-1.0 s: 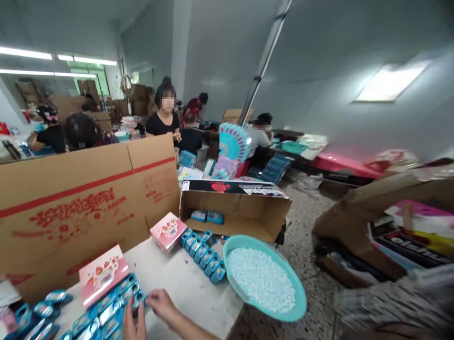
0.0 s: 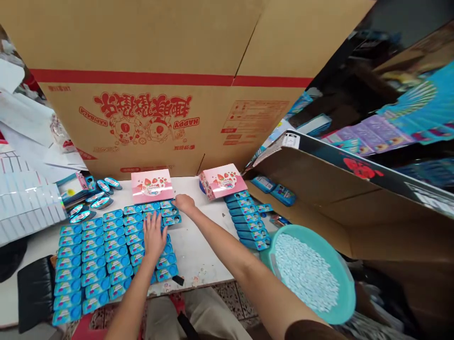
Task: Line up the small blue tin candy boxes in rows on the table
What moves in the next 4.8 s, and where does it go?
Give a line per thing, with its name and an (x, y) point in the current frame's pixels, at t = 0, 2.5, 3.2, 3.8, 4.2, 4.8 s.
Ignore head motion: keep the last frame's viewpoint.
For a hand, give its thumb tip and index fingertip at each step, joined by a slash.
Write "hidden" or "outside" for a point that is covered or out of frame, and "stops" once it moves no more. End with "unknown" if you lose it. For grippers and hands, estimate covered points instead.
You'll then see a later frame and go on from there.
small blue piece: hidden (196, 217) (184, 213) (176, 211) (184, 214) (201, 220)
left hand: (165, 226)/(160, 214) (184, 233)/(179, 225) (175, 232)/(168, 217) (175, 232)/(168, 216) (174, 231)/(168, 216) (179, 218)/(170, 208)
right hand: (170, 201)/(173, 202) (204, 203)/(203, 202) (175, 213)/(179, 208) (172, 215)/(176, 213) (171, 215)/(176, 212) (197, 217)/(199, 213)

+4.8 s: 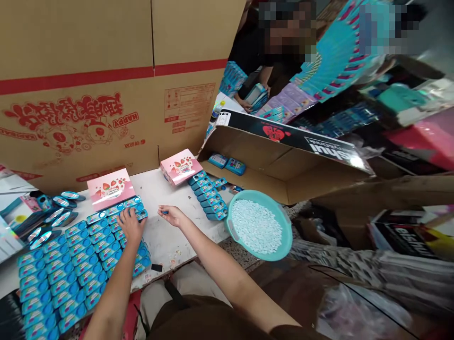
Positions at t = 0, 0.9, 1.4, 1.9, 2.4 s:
small blue piece: (165, 212) hidden hidden hidden (167, 233)
right hand: (161, 210)/(162, 206) (143, 213)/(146, 203) unknown

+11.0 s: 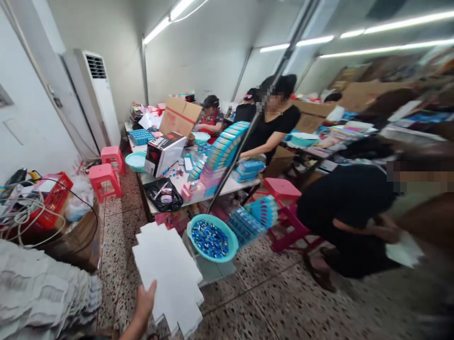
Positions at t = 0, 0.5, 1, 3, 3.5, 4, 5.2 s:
stack of flat white cardboard box blanks: (169, 276) (126, 202) (106, 168) hidden hidden (151, 150) (152, 151)

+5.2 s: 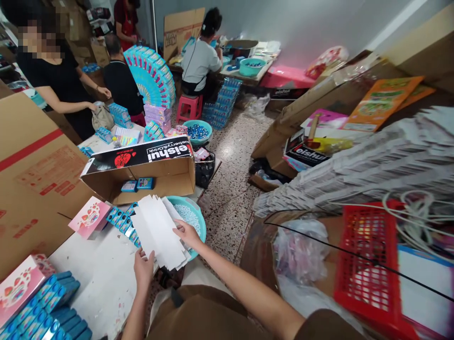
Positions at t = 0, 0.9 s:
left hand: (151, 251)/(144, 249) (145, 266)/(143, 252)
right hand: (175, 230)/(174, 221) (176, 221)/(173, 221)

